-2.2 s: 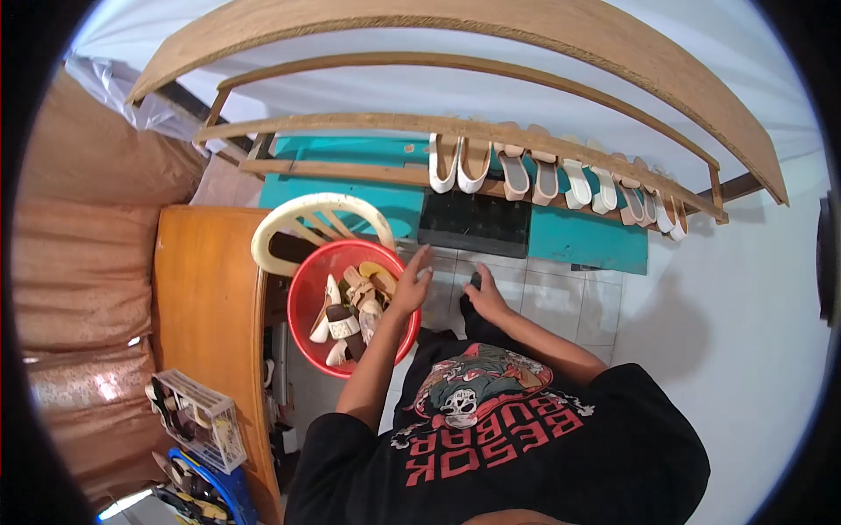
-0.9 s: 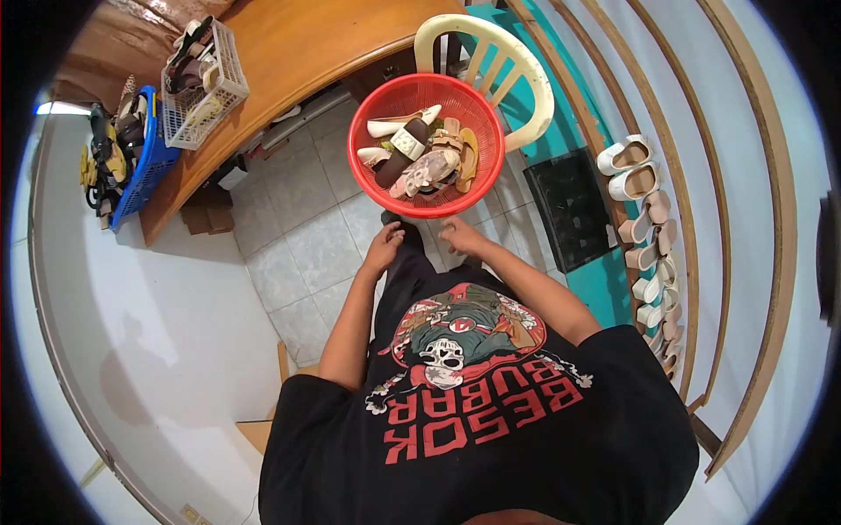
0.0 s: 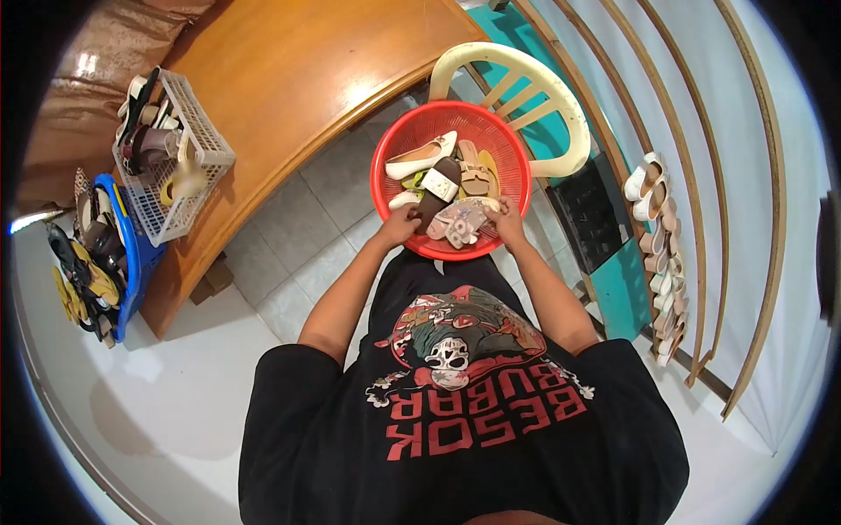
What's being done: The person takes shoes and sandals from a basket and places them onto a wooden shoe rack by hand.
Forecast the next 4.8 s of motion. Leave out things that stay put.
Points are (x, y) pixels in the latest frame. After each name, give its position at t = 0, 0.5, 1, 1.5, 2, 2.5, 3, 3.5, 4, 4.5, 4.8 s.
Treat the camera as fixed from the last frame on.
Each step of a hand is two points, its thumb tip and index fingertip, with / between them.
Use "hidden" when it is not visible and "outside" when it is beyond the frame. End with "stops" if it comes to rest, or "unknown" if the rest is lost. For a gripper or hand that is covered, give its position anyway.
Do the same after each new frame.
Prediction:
pale pink embellished sandal: (459, 220) (448, 174) (383, 187) (412, 175) (410, 166) stops
turquoise floral strappy sandal: hidden hidden (448, 188) (460, 213) (463, 213) (435, 207) (402, 225) (407, 220) (404, 202) (419, 175) (442, 174)
turquoise floral strappy sandal: hidden hidden hidden hidden hidden hidden (451, 182) (449, 183) (457, 198) (469, 194) (491, 187)
left hand: (419, 222)/(417, 206) (436, 198)/(434, 176) (392, 207)/(384, 199) (406, 197)/(401, 183) (441, 202)/(435, 172) (439, 210)/(439, 211) (401, 224)/(404, 222) (401, 217)/(412, 223) (381, 195)/(415, 210) (417, 188)/(432, 183) (438, 195)/(446, 187)
right hand: (483, 210)/(489, 202) (475, 145)/(474, 135) (452, 214)/(454, 212) (469, 225)/(478, 214) (477, 209)/(479, 207) (464, 209)/(460, 199) (442, 178)/(430, 191) (447, 179)/(449, 184) (461, 186)/(450, 193) (477, 226)/(470, 211) (498, 226)/(491, 205)

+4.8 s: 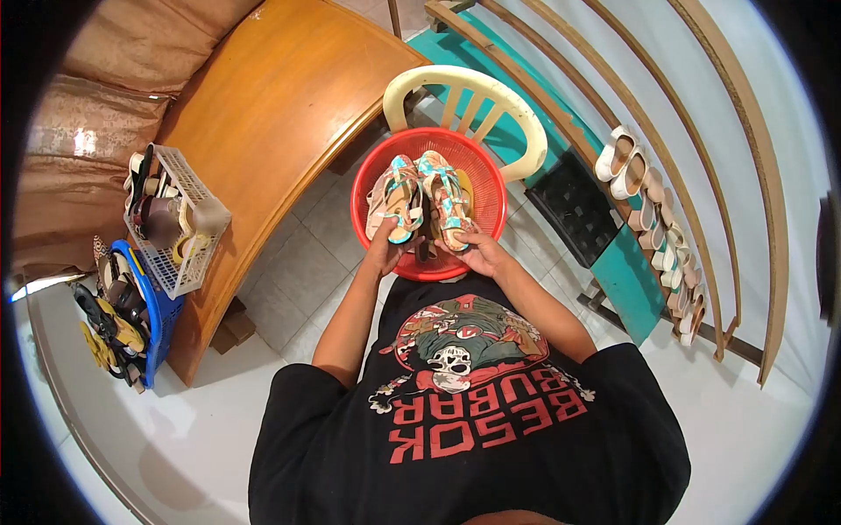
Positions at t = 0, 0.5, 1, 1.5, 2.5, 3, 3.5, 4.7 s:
turquoise floral strappy sandal: (402, 199) (473, 190) (496, 165) (536, 154) (583, 99) (589, 98) (594, 98) (585, 104)
turquoise floral strappy sandal: (445, 201) (509, 194) (535, 177) (585, 173) (607, 127) stops
left hand: (397, 219)/(408, 210) (485, 227)/(475, 208) (493, 210)/(488, 183) (524, 190)/(520, 164) (592, 110)/(574, 97) (598, 118)/(590, 103) (610, 122)/(600, 100) (414, 224)/(408, 213)
right hand: (458, 237)/(452, 218) (522, 237)/(510, 208) (530, 227)/(528, 196) (581, 210)/(582, 191) (609, 138)/(606, 140) (605, 134)/(608, 136) (605, 136)/(610, 139) (498, 214)/(521, 193)

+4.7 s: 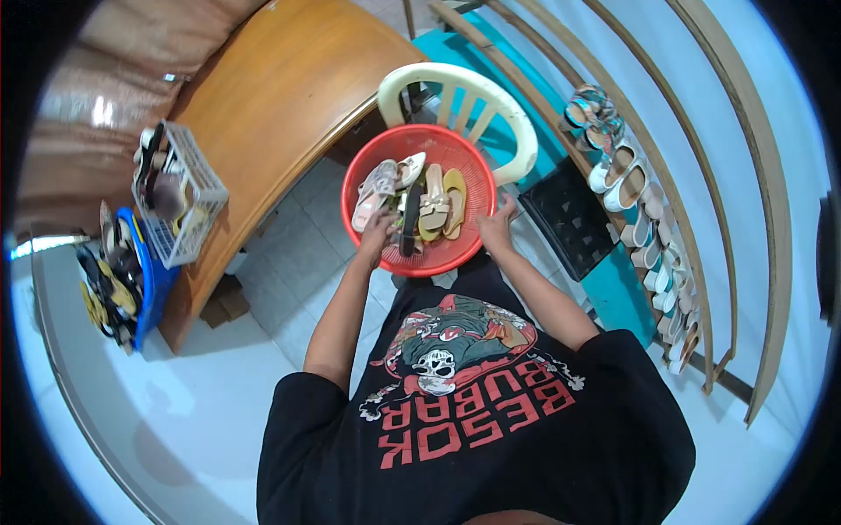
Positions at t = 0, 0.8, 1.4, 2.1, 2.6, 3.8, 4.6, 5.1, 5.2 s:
pale pink embellished sandal: (376, 193) (376, 193) (375, 186) (365, 217) (373, 235) (427, 219) (416, 194) stops
brown slide with white strap: (410, 218) (410, 218) (411, 214) (427, 218) (416, 240) (469, 220) (442, 226) (452, 218) (457, 217)
left hand: (393, 217)/(391, 206) (360, 236)/(364, 231) (361, 215)/(366, 218) (365, 249)/(369, 244) (371, 278)/(370, 269) (427, 258)/(425, 248) (366, 230)/(368, 218) (357, 207)/(357, 198) (357, 207)/(360, 201)
right hand: (479, 215)/(505, 196) (437, 239)/(437, 236) (403, 239)/(394, 226) (423, 233)/(423, 226) (410, 257)/(409, 248) (468, 253)/(466, 239) (427, 249)/(431, 235) (435, 238)/(439, 223) (437, 238)/(443, 228)

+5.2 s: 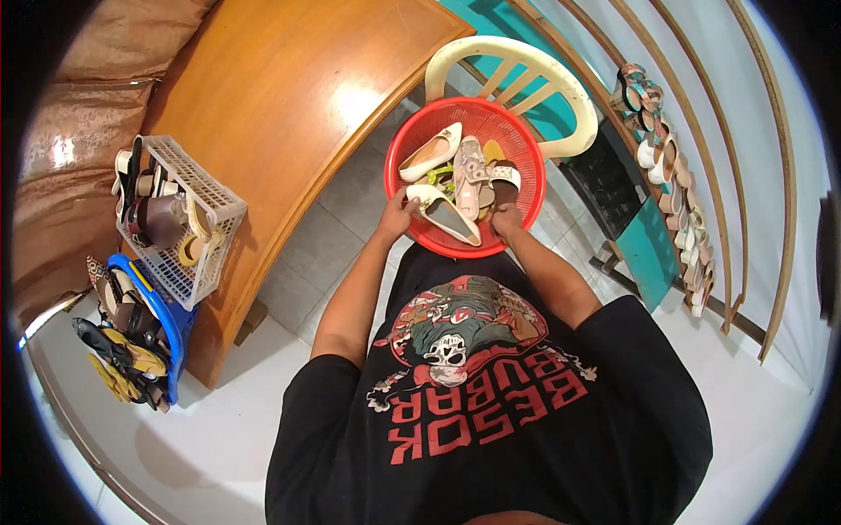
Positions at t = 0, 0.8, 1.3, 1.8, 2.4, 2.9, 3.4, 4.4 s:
white flat with gray insole: (444, 215) (488, 214) (511, 205) (484, 168) (497, 195) (471, 195) (516, 169) (611, 55)
white flat with tan insole: (431, 152) (435, 150) (429, 157) (494, 173) (512, 200) (506, 201) (551, 196) (604, 84)
left hand: (418, 197)/(418, 189) (425, 174)/(418, 159) (426, 197)/(422, 185) (486, 235)/(490, 222) (507, 226)/(489, 217) (476, 228)/(475, 213) (507, 198)/(509, 187) (603, 62)/(593, 52)
right hand: (494, 216)/(496, 205) (499, 236)/(494, 227) (513, 241)/(510, 227) (495, 202)/(489, 196) (521, 238)/(518, 213) (509, 233)/(508, 219) (548, 228)/(559, 203) (624, 109)/(623, 89)

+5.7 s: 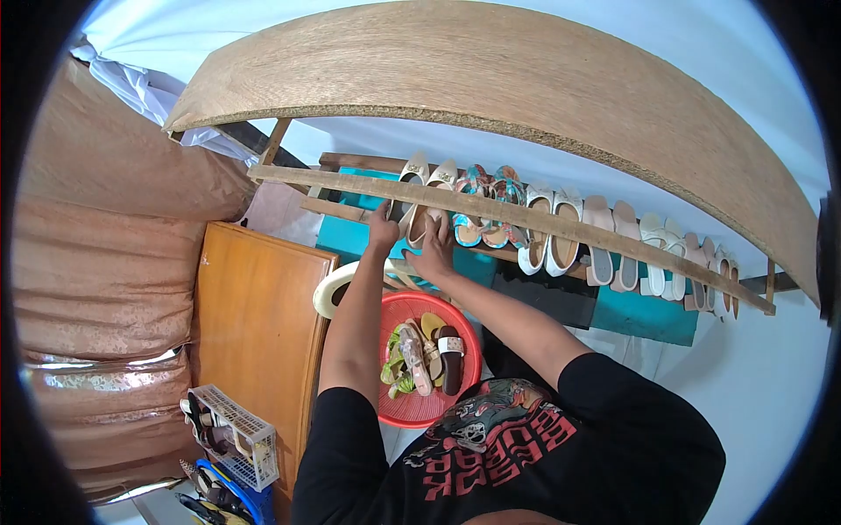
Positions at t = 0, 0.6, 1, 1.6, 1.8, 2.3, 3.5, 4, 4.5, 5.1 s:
green polka-dot wedge sandal: (402, 381) (402, 381) (402, 381) (402, 381) (402, 381) (402, 381) (402, 381) (402, 381) (397, 383) (420, 391)
left hand: (391, 225)/(390, 199) (389, 226)/(391, 199) (390, 220)/(388, 199) (363, 335)/(357, 317) (402, 398)/(397, 386) (417, 430)/(413, 418) (385, 396)/(375, 388) (389, 380)/(384, 372) (397, 374)/(389, 370) (402, 377)/(390, 371)
right hand: (407, 247)/(431, 210) (413, 244)/(413, 230) (423, 253)/(425, 237) (429, 329)/(418, 305) (470, 366)/(456, 356) (464, 379)/(461, 371) (444, 409)/(438, 405) (391, 403)/(401, 389) (396, 386)/(400, 380) (421, 377)/(416, 382)

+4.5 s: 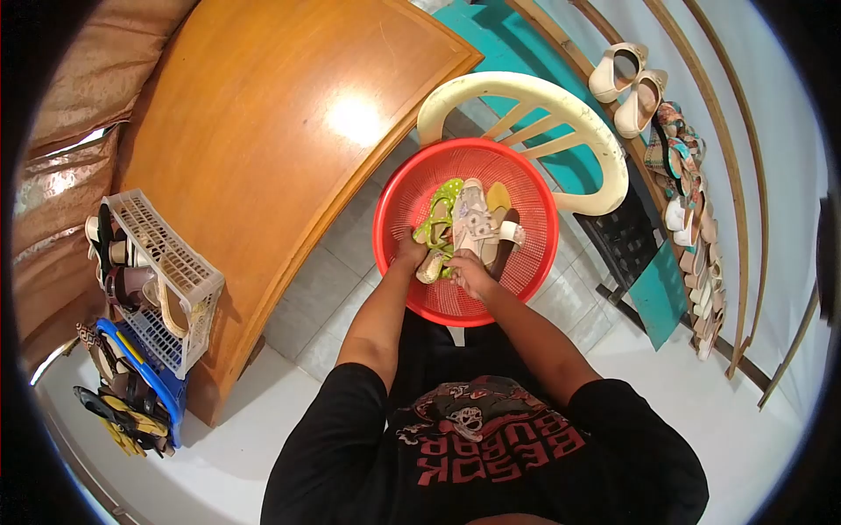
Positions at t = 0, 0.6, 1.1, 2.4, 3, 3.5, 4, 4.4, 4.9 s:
green polka-dot wedge sandal: (438, 256) (471, 279) (466, 245) (404, 262) (408, 272) (490, 275) (471, 293) (460, 301) (510, 278)
green polka-dot wedge sandal: (438, 215) (445, 216) (436, 209) (439, 212) (453, 265) (533, 265) (505, 251) (502, 270) (556, 266)
left hand: (429, 240)/(414, 230) (438, 248)/(419, 233) (430, 233)/(423, 226) (392, 295)/(388, 266) (411, 315)/(426, 298) (507, 339)/(518, 307) (487, 364)/(508, 329) (468, 376)/(489, 340) (501, 348)/(523, 319)
right hand: (447, 263)/(450, 254) (497, 266)/(479, 267) (488, 235)/(470, 247) (427, 257)/(442, 240) (469, 294)/(469, 282) (569, 324)/(596, 301) (552, 333)/(524, 316) (527, 364)/(503, 354) (560, 355)/(545, 331)

